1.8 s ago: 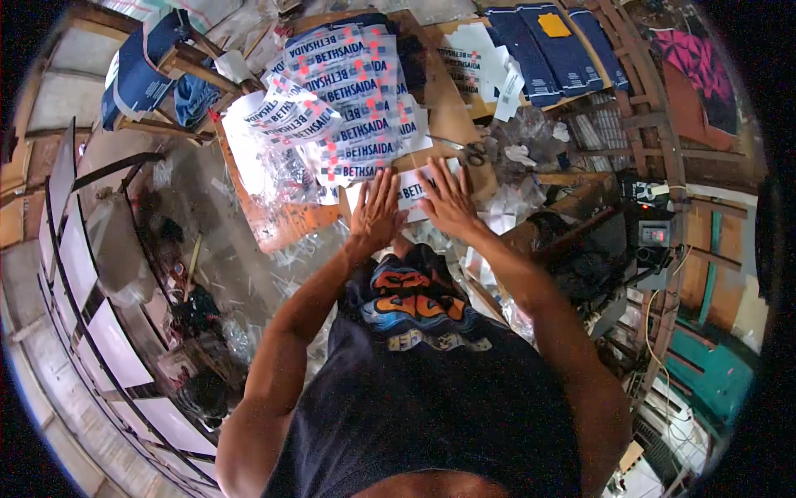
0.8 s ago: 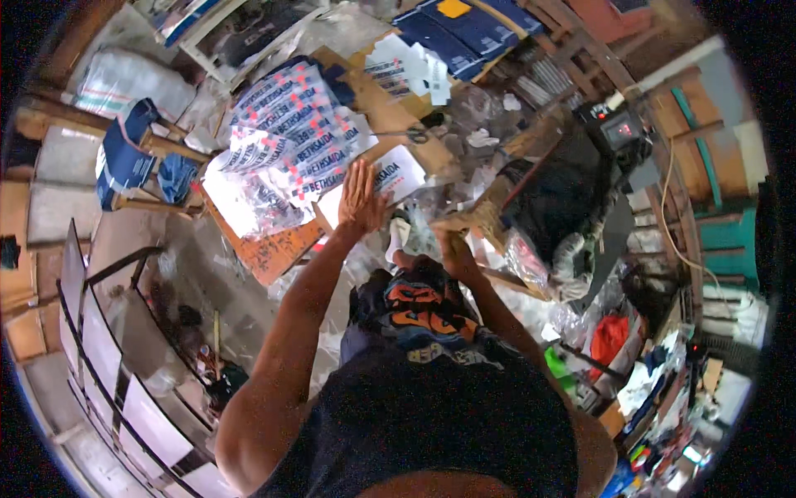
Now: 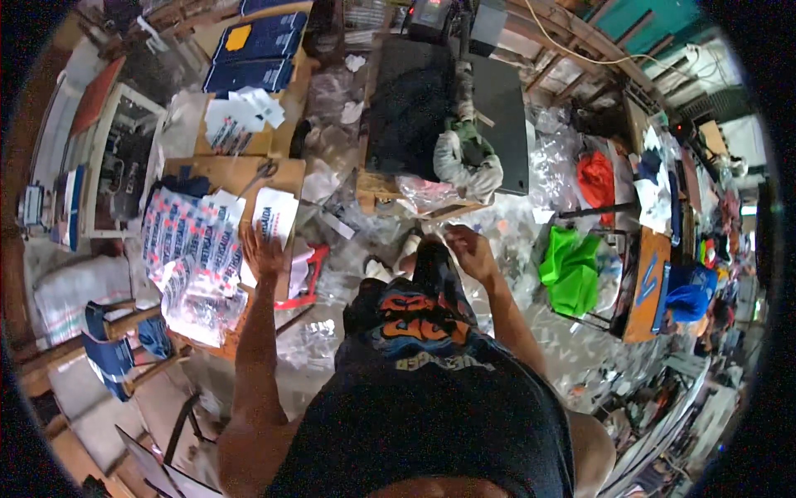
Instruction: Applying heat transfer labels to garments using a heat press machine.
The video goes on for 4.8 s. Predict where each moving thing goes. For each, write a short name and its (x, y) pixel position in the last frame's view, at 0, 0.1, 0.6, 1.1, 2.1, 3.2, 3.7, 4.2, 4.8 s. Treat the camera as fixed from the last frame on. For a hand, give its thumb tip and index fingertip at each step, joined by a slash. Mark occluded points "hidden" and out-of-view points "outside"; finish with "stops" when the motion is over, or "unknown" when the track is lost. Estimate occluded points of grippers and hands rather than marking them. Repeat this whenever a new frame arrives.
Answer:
black heat press upper plate with handle: (448, 118) (448, 118) (440, 118) (442, 120) (453, 112) (492, 69) (483, 65) (472, 61) (472, 61)
white Bethsaida printed label: hidden hidden hidden hidden hidden (513, 89) (513, 89) (513, 89) (442, 81)
left hand: (276, 239)/(256, 221) (275, 234)/(252, 219) (410, 117)/(420, 90) (403, 121)/(422, 97) (417, 147)/(409, 128) (505, 36)/(451, 51) (559, 40)/(513, 37) (329, 42)/(333, 42) (382, 59)/(371, 48)
right hand: (452, 238)/(450, 235) (460, 220)/(457, 216) (421, 185)/(455, 128) (440, 177)/(455, 129) (488, 129)/(482, 51) unknown

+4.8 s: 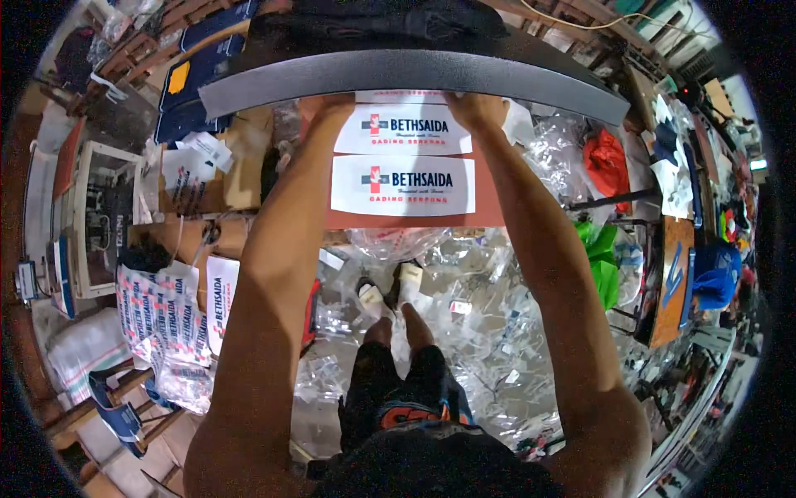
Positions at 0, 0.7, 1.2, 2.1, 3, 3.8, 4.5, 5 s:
white Bethsaida printed label: (400, 96) (429, 129) (422, 132) (418, 189) (287, 291) (247, 306) stops
white Bethsaida printed label: (404, 129) (404, 129) (427, 139) hidden hidden hidden hidden hidden
white Bethsaida printed label: (403, 184) (403, 184) (403, 184) (417, 216) hidden hidden hidden hidden
left hand: (348, 75)/(335, 63) (368, 130)/(352, 116) (372, 130)/(363, 105) (376, 186)/(376, 170) (287, 312)/(286, 307) (277, 311)/(239, 305) (210, 368)/(211, 378) (202, 380)/(203, 382)
right hand: (454, 88)/(472, 75) (487, 136)/(494, 124) (462, 146)/(459, 118) (454, 201)/(458, 171) (304, 240)/(304, 238) (285, 285)/(238, 288) (281, 291)/(272, 277) (285, 284)/(277, 272)

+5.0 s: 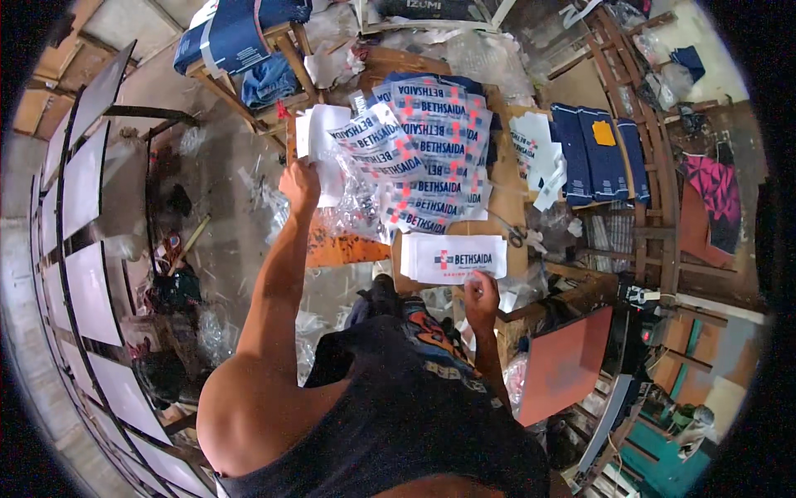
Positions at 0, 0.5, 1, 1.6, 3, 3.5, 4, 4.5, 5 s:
blank white fabric strip: (320, 153) (321, 154) (321, 152) (320, 149) (542, 367) (551, 372) (555, 358) hidden hidden
left hand: (311, 165)/(305, 161) (314, 168)/(308, 157) (313, 171)/(307, 159) (302, 151)/(295, 155) (550, 328)/(544, 324) (570, 349)/(568, 338) (576, 328)/(571, 315) (578, 301)/(582, 289) (568, 340)/(579, 330)
right hand: (468, 284)/(475, 273) (467, 288)/(473, 278) (467, 289)/(472, 283) (471, 291)/(475, 284) (547, 387)/(553, 386) (547, 379)/(563, 380) (557, 388)/(555, 383) (576, 372)/(582, 370) (562, 372)/(573, 371)

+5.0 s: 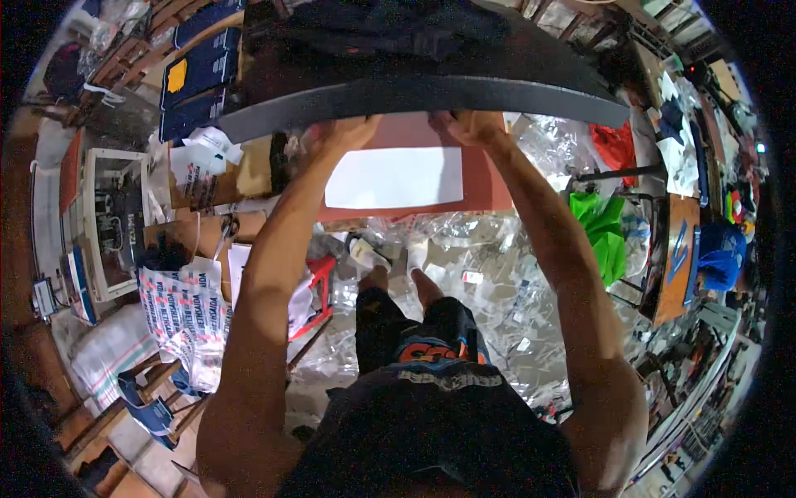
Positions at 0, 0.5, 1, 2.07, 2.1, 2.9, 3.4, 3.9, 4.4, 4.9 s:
blank white fabric strip: (394, 178) (394, 178) (394, 178) (396, 166) (396, 165) (409, 207) (414, 132) (413, 122) stops
blank white fabric strip: hidden hidden hidden (403, 191) (403, 191) (403, 191) (403, 191) (403, 191) (405, 189) (426, 207)
left hand: (381, 109)/(369, 90) (366, 144)/(353, 121) (397, 118)/(386, 95) (344, 157)/(335, 155) (344, 156)/(334, 154) (351, 227)/(355, 220) (345, 122)/(339, 125) (345, 117)/(338, 118) (353, 179)/(346, 170) (370, 192)/(365, 182)
right hand: (442, 108)/(443, 87) (442, 149)/(445, 127) (438, 121)/(441, 111) (453, 156)/(449, 148) (455, 156)/(450, 149) (482, 226)/(479, 217) (468, 122)/(475, 127) (463, 96)/(471, 92) (444, 164)/(449, 145) (487, 183)/(486, 184)

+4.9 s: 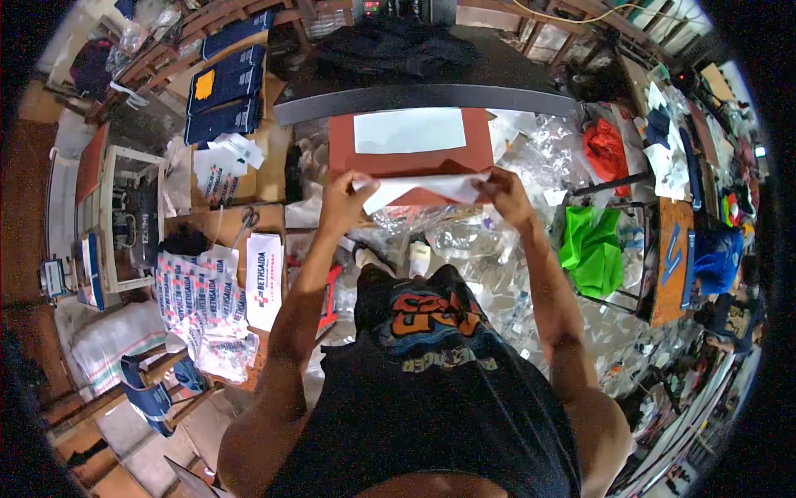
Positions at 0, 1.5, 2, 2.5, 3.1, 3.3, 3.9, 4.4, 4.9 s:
blank white fabric strip: (406, 106) (406, 106) (406, 106) (406, 106) (406, 106) (406, 106) (405, 94) stops
right hand: (476, 180)/(475, 181) (444, 156)/(454, 125) (450, 190)/(460, 157) (448, 195)/(460, 162) (444, 159)/(455, 129) (438, 116)/(449, 91) (451, 97)/(446, 85) (448, 103)/(448, 97) (446, 100)/(442, 83)

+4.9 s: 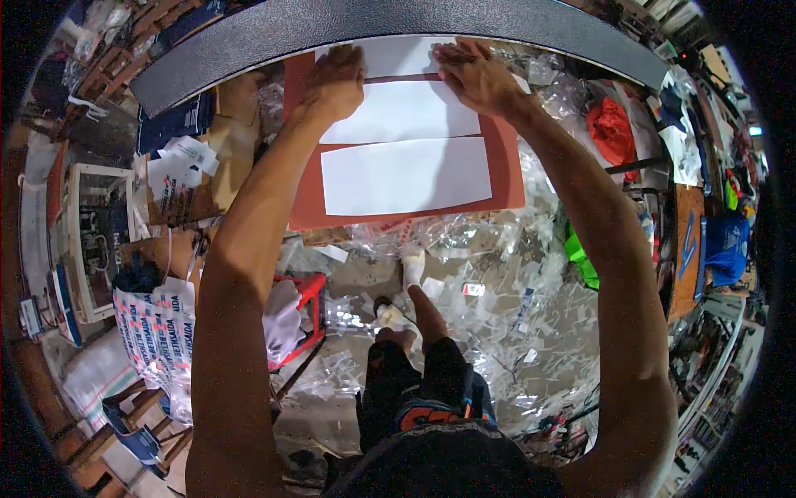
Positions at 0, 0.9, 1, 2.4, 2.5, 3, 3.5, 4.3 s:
left hand: (362, 70)/(358, 50) (393, 140)/(367, 100) (392, 139)/(365, 99) (409, 203)/(387, 157) (409, 205)/(387, 157) (402, 201)/(380, 154) (386, 151)/(358, 117) (388, 164)/(364, 124)
right hand: (445, 72)/(438, 51) (452, 138)/(440, 107) (450, 130)/(439, 101) (465, 175)/(470, 142) (451, 198)/(455, 156) (447, 196)/(452, 153) (451, 150)/(460, 113) (446, 163)/(451, 119)

